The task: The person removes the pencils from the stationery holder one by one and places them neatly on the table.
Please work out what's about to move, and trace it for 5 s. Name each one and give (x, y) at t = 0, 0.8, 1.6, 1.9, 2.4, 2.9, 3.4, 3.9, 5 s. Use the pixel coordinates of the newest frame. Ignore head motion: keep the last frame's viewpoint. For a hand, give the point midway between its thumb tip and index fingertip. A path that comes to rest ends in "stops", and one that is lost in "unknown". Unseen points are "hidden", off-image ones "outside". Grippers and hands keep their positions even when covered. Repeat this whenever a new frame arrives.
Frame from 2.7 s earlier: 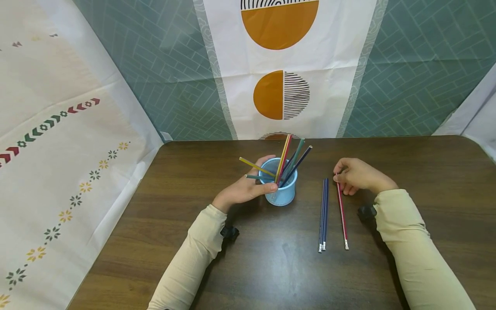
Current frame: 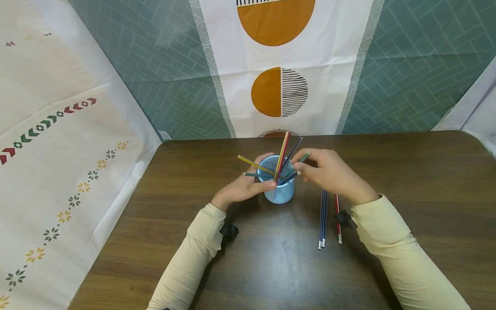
right hand: (292, 167) (300, 159) (302, 157) (302, 157) (301, 159) (300, 159) (301, 158) (301, 159) (295, 165)

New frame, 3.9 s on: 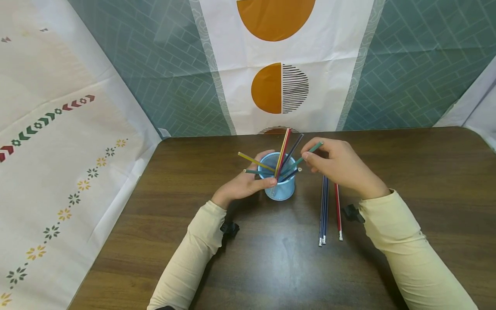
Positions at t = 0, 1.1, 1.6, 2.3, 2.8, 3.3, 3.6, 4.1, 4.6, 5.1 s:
green pencil with eraser: (299, 160) (294, 166) (297, 163) (296, 165) (302, 159) (319, 149) (334, 140) (349, 143) (341, 153) (342, 164)
right hand: (302, 156) (295, 162) (298, 159) (296, 161) (305, 154) (325, 142) (341, 134) (350, 135) (336, 151) (334, 167)

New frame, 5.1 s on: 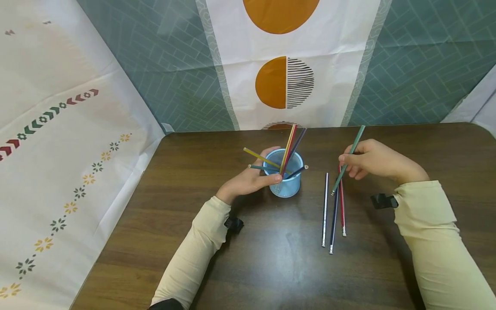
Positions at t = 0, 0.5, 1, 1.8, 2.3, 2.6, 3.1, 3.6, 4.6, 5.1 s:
green pencil with eraser: (348, 160) (343, 159) (334, 170) (334, 189) stops
right hand: (339, 163) (337, 141) (331, 142) (328, 153) (329, 151) (323, 151) (304, 160) (302, 163) (299, 165) (292, 175)

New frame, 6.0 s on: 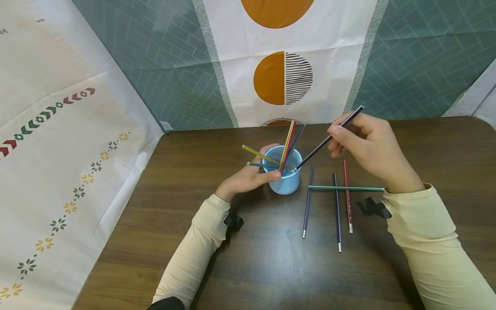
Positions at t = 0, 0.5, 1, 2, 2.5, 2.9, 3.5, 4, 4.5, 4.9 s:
dark blue striped pencil: (328, 139) (331, 139) (332, 144) (323, 156) (307, 164) (307, 163) (307, 162) (305, 163) (309, 156) (303, 157)
right hand: (330, 132) (334, 131) (331, 135) (318, 149) (304, 164) (303, 164) (304, 164) (302, 166) (308, 159) (301, 160)

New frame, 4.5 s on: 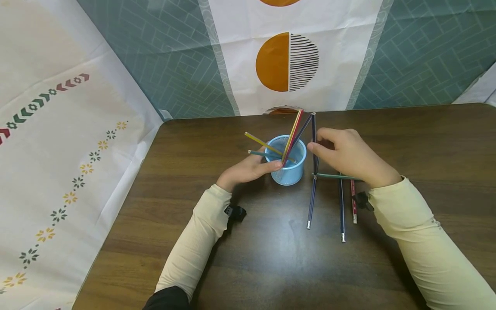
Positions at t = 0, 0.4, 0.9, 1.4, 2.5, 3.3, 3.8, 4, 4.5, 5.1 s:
dark blue striped pencil: (315, 146) (308, 147) (306, 147) (304, 150) (305, 151) (306, 146) (308, 149) (310, 149) (302, 160) (301, 165)
right hand: (313, 149) (306, 150) (304, 150) (301, 153) (301, 152) (305, 149) (306, 151) (307, 151) (297, 159) (294, 163)

